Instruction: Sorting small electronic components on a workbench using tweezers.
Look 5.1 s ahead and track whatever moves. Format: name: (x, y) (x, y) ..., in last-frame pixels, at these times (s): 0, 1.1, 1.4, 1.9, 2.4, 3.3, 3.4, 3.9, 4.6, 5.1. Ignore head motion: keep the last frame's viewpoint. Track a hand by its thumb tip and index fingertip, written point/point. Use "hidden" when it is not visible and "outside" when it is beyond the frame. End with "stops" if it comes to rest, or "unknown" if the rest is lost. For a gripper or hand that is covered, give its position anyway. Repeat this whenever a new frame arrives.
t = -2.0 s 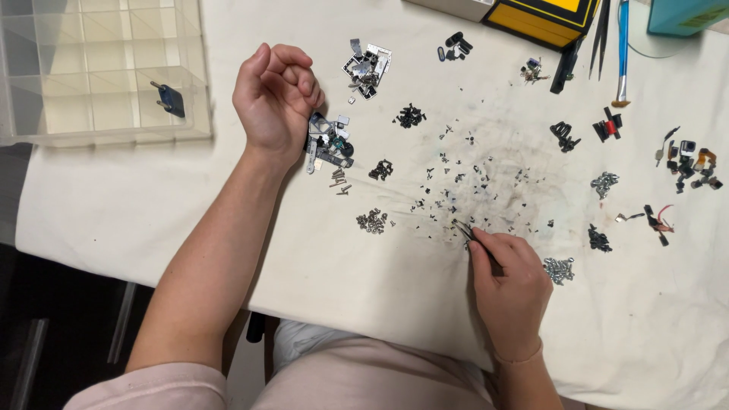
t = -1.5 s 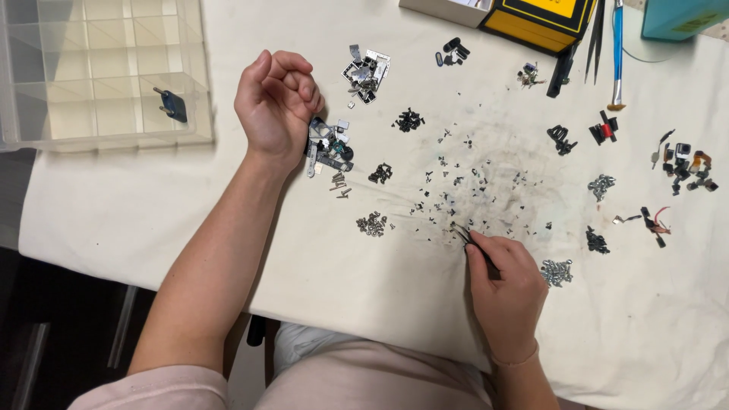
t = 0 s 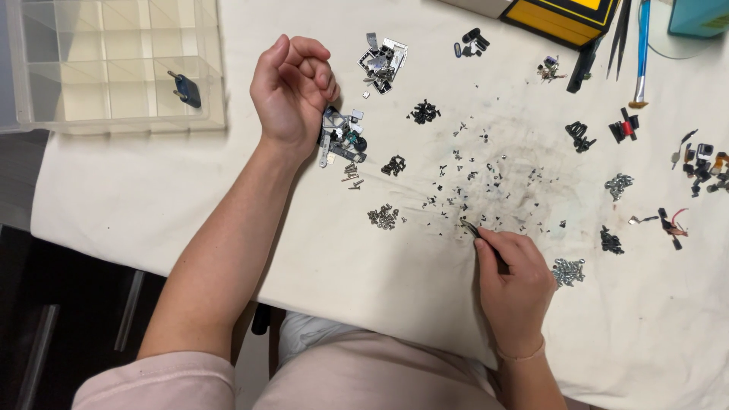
black curved-tip tweezers: (486, 243) (465, 214) (482, 189) (496, 202) (602, 305) (583, 245) (581, 244) (482, 232) (588, 252) (586, 249)
right hand: (484, 239)/(480, 232) (456, 206)/(457, 194) (479, 187)/(478, 180) (494, 196)/(491, 190) (594, 296)/(596, 290) (577, 236)/(580, 229) (575, 235)/(579, 229) (478, 234)/(477, 226) (580, 245)/(590, 233) (578, 243)/(582, 233)

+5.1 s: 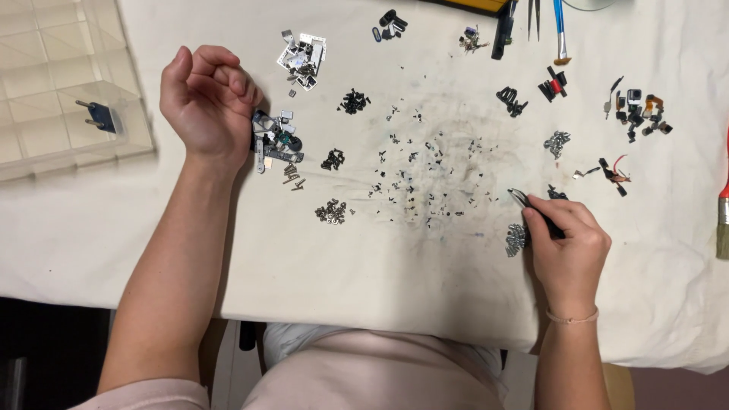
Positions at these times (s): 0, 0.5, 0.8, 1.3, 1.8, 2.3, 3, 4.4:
black curved-tip tweezers: (539, 214) (541, 215) (403, 230) (366, 203) (370, 176) (369, 181) (376, 155) (513, 190)
right hand: (530, 209)/(532, 199) (532, 209)/(532, 202) (396, 232)/(393, 221) (363, 198)/(356, 193) (368, 174)/(361, 164) (363, 175)/(357, 166) (369, 151)/(365, 145) (506, 190)/(503, 180)

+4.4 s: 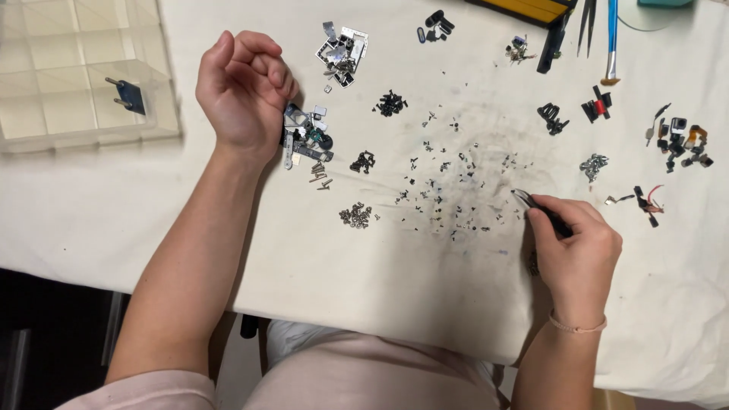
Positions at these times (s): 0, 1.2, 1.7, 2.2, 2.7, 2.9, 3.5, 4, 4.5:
black curved-tip tweezers: (544, 212) (545, 212) (419, 127) (509, 194) (503, 190) (509, 190) (446, 127) (512, 189) (510, 191)
right hand: (537, 211)/(535, 200) (533, 208)/(533, 199) (412, 125)/(407, 115) (497, 189)/(496, 176) (497, 185)/(491, 178) (499, 185)/(494, 176) (437, 124)/(434, 108) (503, 185)/(502, 176) (504, 184)/(500, 177)

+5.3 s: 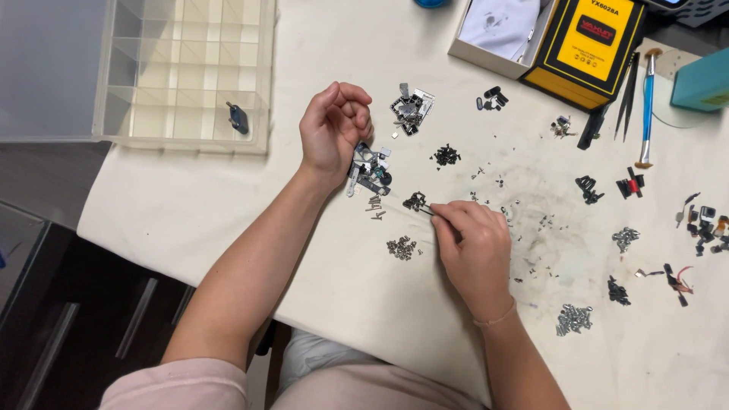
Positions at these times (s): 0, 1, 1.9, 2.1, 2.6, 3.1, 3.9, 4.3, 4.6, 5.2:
black curved-tip tweezers: (444, 222) (506, 188) (483, 238) (600, 269) (646, 270) (616, 336) (544, 297) (545, 297) (553, 292) (468, 171)
right hand: (438, 216)/(433, 208) (502, 187)/(497, 180) (477, 236)/(472, 232) (592, 262)/(594, 254) (639, 262)/(636, 257) (608, 331)/(599, 327) (543, 293)/(532, 287) (541, 290)/(530, 286) (548, 286)/(539, 280) (464, 165)/(455, 164)

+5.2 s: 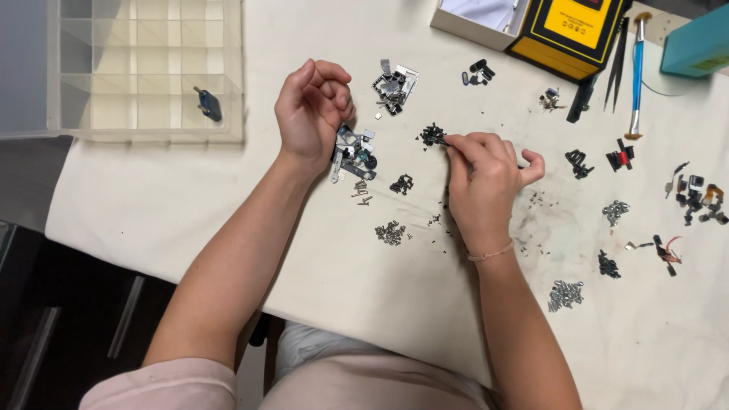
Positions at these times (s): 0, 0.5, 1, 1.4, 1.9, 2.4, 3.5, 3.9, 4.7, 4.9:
black curved-tip tweezers: (457, 151) (434, 196) (528, 199) (492, 204) (477, 195) (475, 195) (481, 225) (475, 224) stops
right hand: (452, 145)/(443, 145) (433, 193)/(421, 194) (518, 197)/(516, 186) (489, 199)/(480, 196) (477, 192)/(468, 194) (475, 192)/(465, 195) (478, 224)/(468, 216) (472, 219)/(462, 216) stops

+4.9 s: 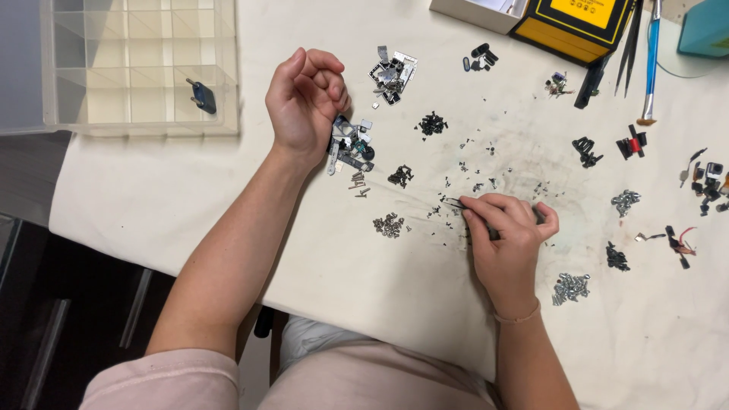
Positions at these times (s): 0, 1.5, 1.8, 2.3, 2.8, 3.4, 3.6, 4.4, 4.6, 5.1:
black curved-tip tweezers: (475, 214) (495, 212) (482, 232) (463, 265) (466, 265) (465, 258) (469, 247) (570, 198) (582, 202) (487, 156)
right hand: (470, 209)/(461, 207) (486, 205)/(479, 197) (475, 232)/(468, 222) (464, 261)/(456, 254) (466, 258)/(459, 255) (464, 249)/(457, 249) (467, 241)/(459, 238) (563, 198)/(569, 174) (578, 202)/(599, 191) (485, 153)/(479, 139)

